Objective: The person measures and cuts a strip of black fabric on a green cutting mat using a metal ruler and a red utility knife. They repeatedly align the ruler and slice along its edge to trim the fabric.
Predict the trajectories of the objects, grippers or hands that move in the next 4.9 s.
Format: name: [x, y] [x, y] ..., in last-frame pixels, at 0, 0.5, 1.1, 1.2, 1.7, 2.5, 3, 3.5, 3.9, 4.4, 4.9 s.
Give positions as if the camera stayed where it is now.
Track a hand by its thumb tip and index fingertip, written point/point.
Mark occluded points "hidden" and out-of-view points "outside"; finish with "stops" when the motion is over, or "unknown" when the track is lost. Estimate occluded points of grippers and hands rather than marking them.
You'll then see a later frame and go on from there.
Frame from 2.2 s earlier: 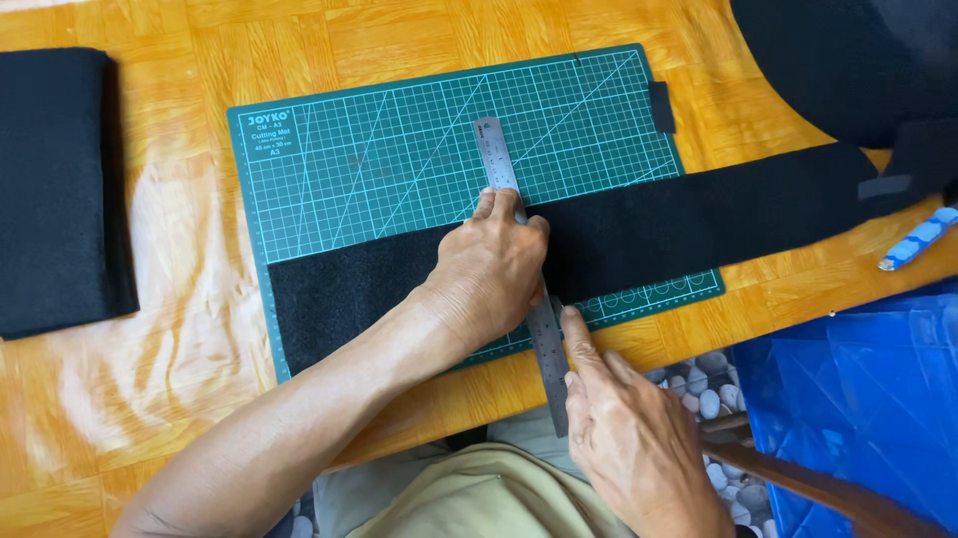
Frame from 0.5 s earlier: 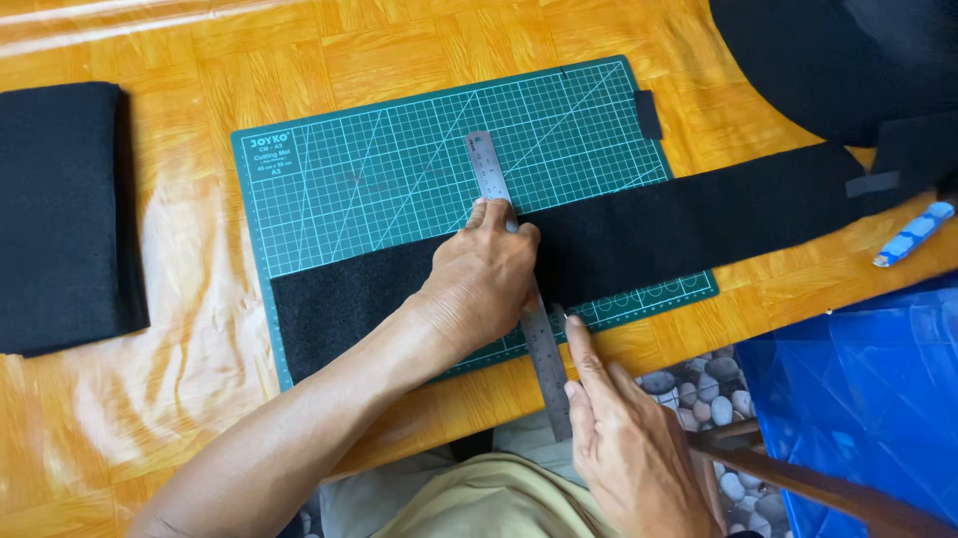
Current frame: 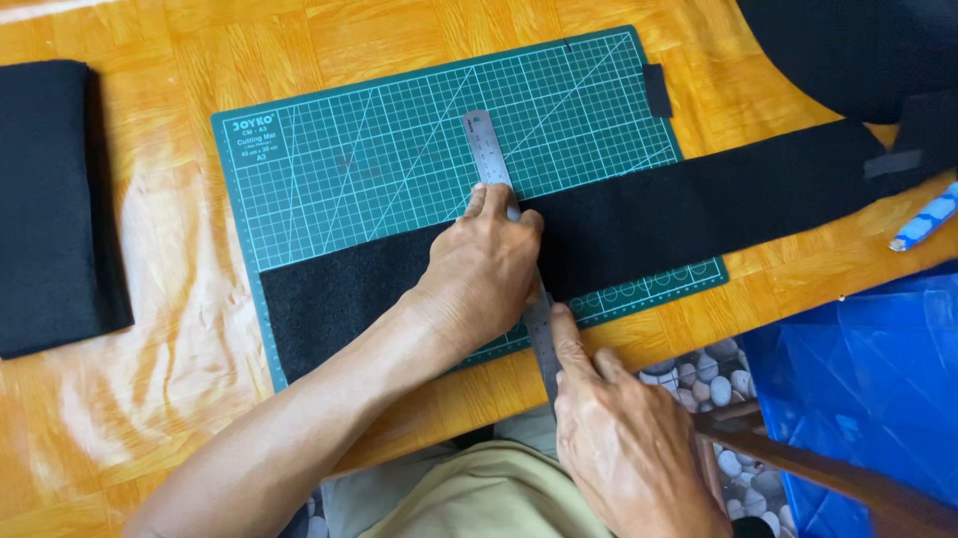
red utility knife: [552, 302] [560, 305] [552, 301] [553, 301] [554, 307] [652, 327] [553, 307] stops
right hand: [564, 383]/[557, 301] [563, 382]/[565, 302] [559, 382]/[558, 304] [558, 382]/[557, 300] [567, 393]/[559, 310] [648, 367]/[655, 285] [559, 378]/[559, 306] [557, 381]/[561, 305] [560, 386]/[567, 311] [562, 386]/[563, 304] [563, 381]/[562, 303]

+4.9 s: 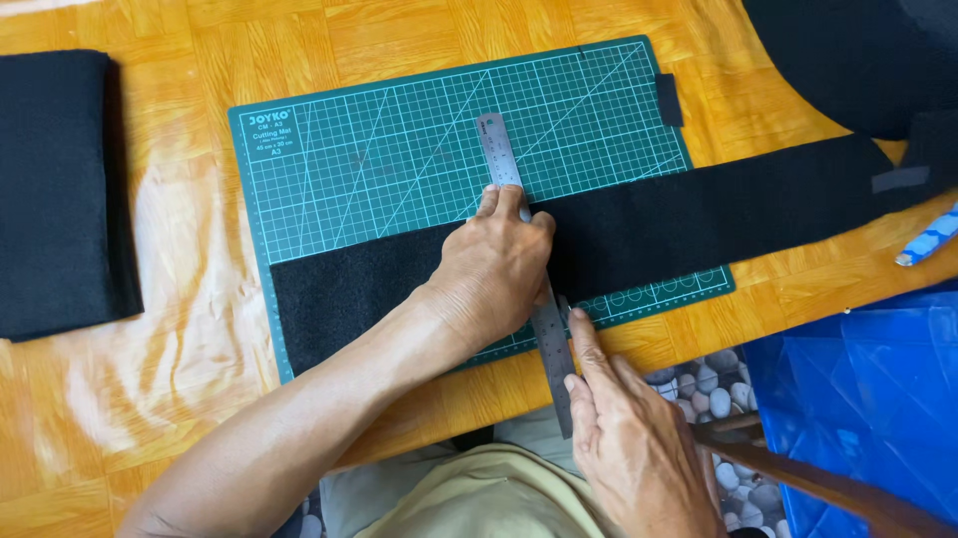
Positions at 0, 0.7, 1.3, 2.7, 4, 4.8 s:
red utility knife: [567, 315] [565, 319] [670, 330] [574, 321] [570, 315] [556, 291]
right hand: [572, 385]/[571, 307] [576, 402]/[567, 321] [666, 370]/[674, 291] [575, 388]/[580, 314] [566, 373]/[574, 296] [564, 366]/[563, 290]

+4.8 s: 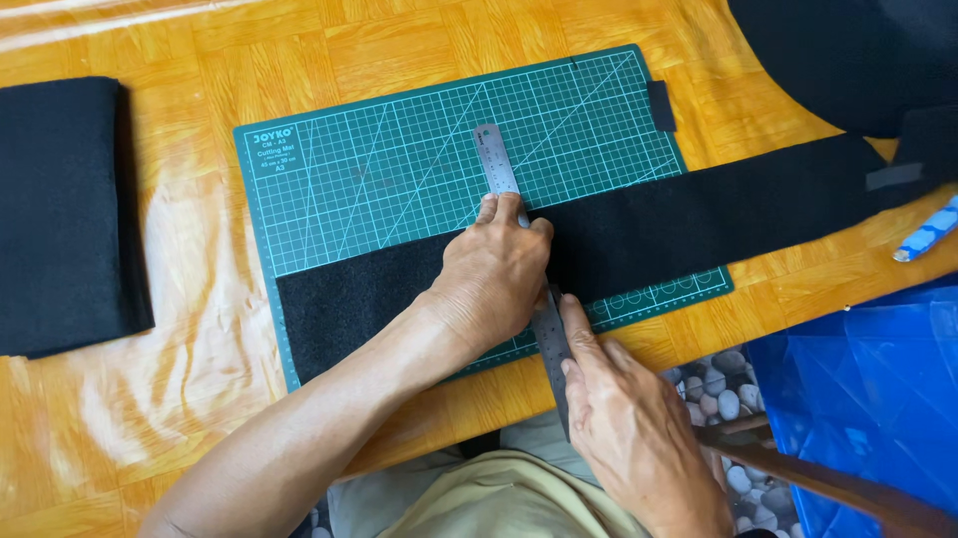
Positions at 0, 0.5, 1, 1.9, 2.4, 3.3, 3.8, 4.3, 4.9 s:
red utility knife: [557, 296] [559, 310] [568, 316] [571, 329] [570, 332] [571, 324] [569, 321] [562, 302] [555, 282]
right hand: [566, 369]/[564, 295] [569, 393]/[566, 312] [571, 380]/[571, 304] [571, 393]/[575, 319] [577, 401]/[576, 331] [574, 389]/[577, 319] [574, 389]/[576, 319] [558, 350]/[567, 277] [560, 350]/[560, 277]

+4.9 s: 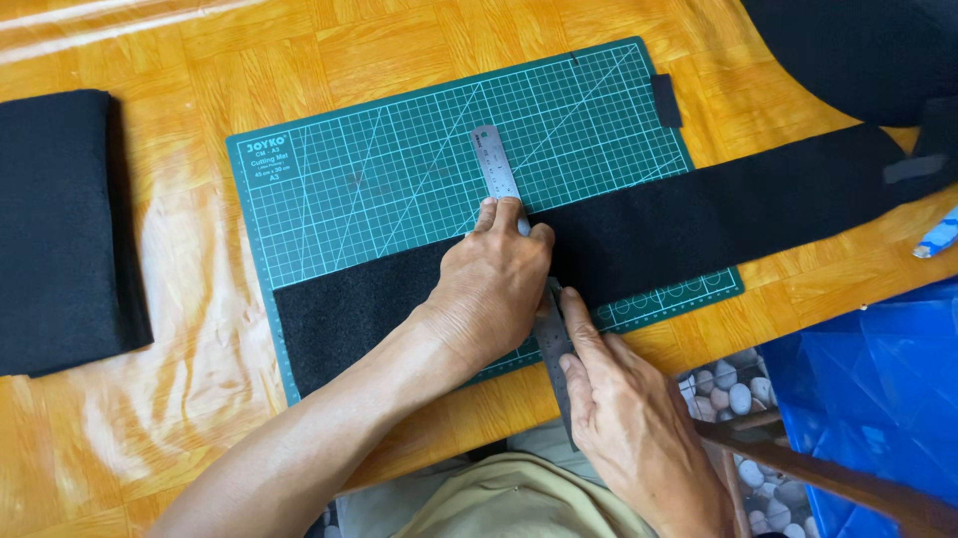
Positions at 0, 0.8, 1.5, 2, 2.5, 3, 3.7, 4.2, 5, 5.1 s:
red utility knife: [557, 291] [574, 329] [557, 244] [543, 231] [542, 225] [550, 273] [576, 342] [574, 235] [543, 222] [547, 259]
left hand: [540, 311]/[536, 246] [540, 305]/[536, 243] [535, 306]/[522, 236] [523, 296]/[527, 232] [522, 301]/[517, 234] [536, 303]/[526, 243] [546, 306]/[527, 243] [543, 303]/[526, 243] [532, 301]/[521, 235] [543, 280]/[524, 236]
right hand: [563, 362]/[563, 286] [587, 413]/[581, 328] [561, 291]/[567, 219] [548, 294]/[550, 216] [560, 291]/[546, 217] [570, 342]/[563, 268] [588, 423]/[586, 344] [571, 273]/[577, 202] [565, 301]/[550, 218] [572, 325]/[550, 254]

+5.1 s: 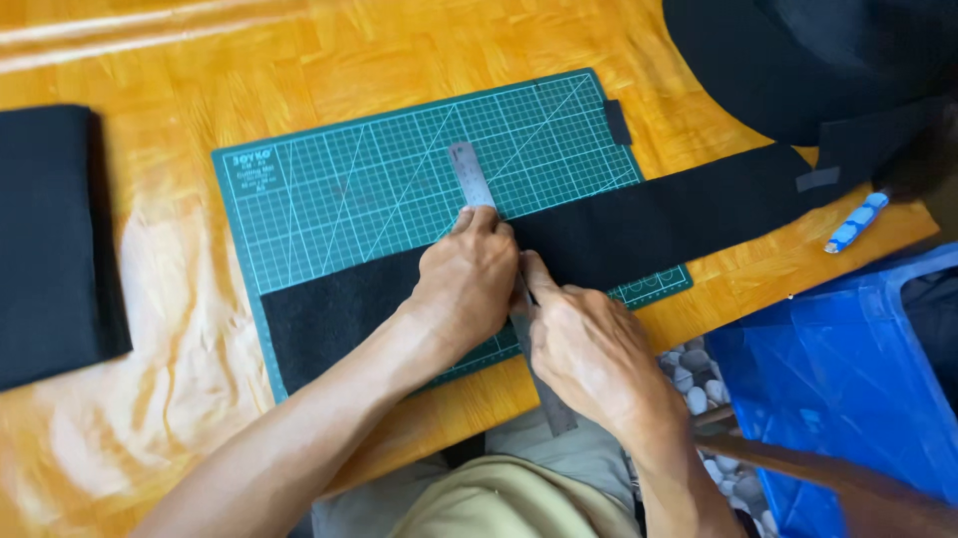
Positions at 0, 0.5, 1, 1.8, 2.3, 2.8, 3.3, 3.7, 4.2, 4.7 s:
red utility knife: [521, 257] [538, 321] [562, 252] [523, 225] [521, 241] [556, 348] [533, 240] [523, 227] [532, 280] [575, 354]
left hand: [516, 282]/[497, 242] [518, 302]/[499, 241] [515, 301]/[497, 249] [502, 304]/[494, 243] [502, 304]/[495, 243] [516, 301]/[501, 247] [511, 308]/[495, 242] [503, 304]/[494, 241] [512, 301]/[497, 249] [512, 304]/[498, 249]
right hand: [546, 315]/[523, 254] [555, 383]/[546, 314] [555, 290]/[563, 214] [533, 282]/[526, 220] [541, 296]/[524, 235] [572, 421]/[562, 340] [539, 271]/[536, 210] [540, 278]/[525, 217] [552, 352]/[540, 279] [580, 399]/[575, 322]

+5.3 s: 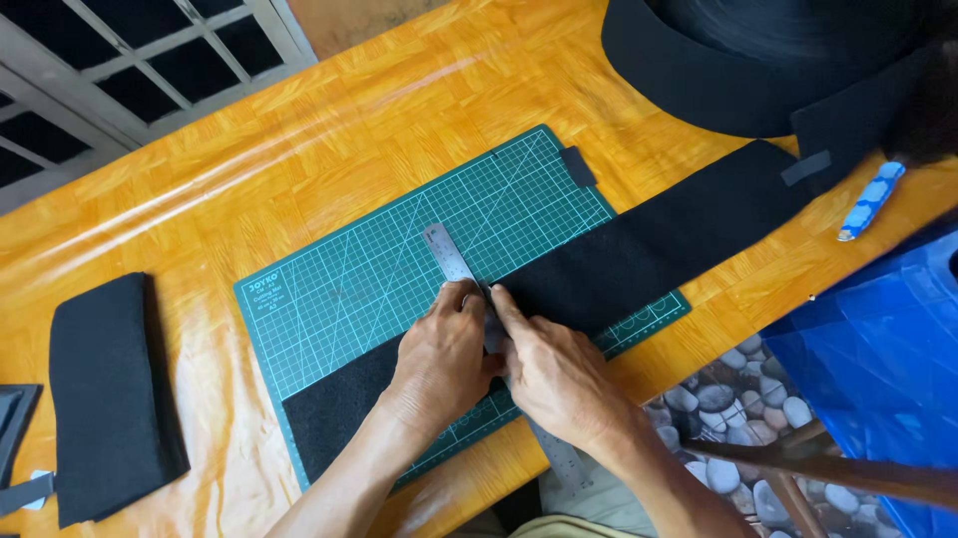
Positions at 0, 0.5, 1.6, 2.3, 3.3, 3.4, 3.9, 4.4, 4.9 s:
red utility knife: [489, 294] [489, 298] [537, 347] [482, 297] [503, 309] [493, 303] [480, 297] [543, 398] [494, 307]
left hand: [496, 362]/[480, 303] [493, 356]/[481, 313] [515, 377]/[481, 313] [504, 376]/[477, 307] [514, 377]/[476, 311] [510, 374]/[475, 308] [503, 374]/[476, 306] [517, 376]/[487, 316] [506, 374]/[481, 305]
right hand: [510, 349]/[496, 285] [513, 356]/[497, 293] [538, 384]/[532, 312] [508, 353]/[487, 295] [509, 335]/[499, 279] [500, 334]/[492, 281] [506, 361]/[488, 298] [563, 463]/[547, 389] [502, 337]/[496, 282]

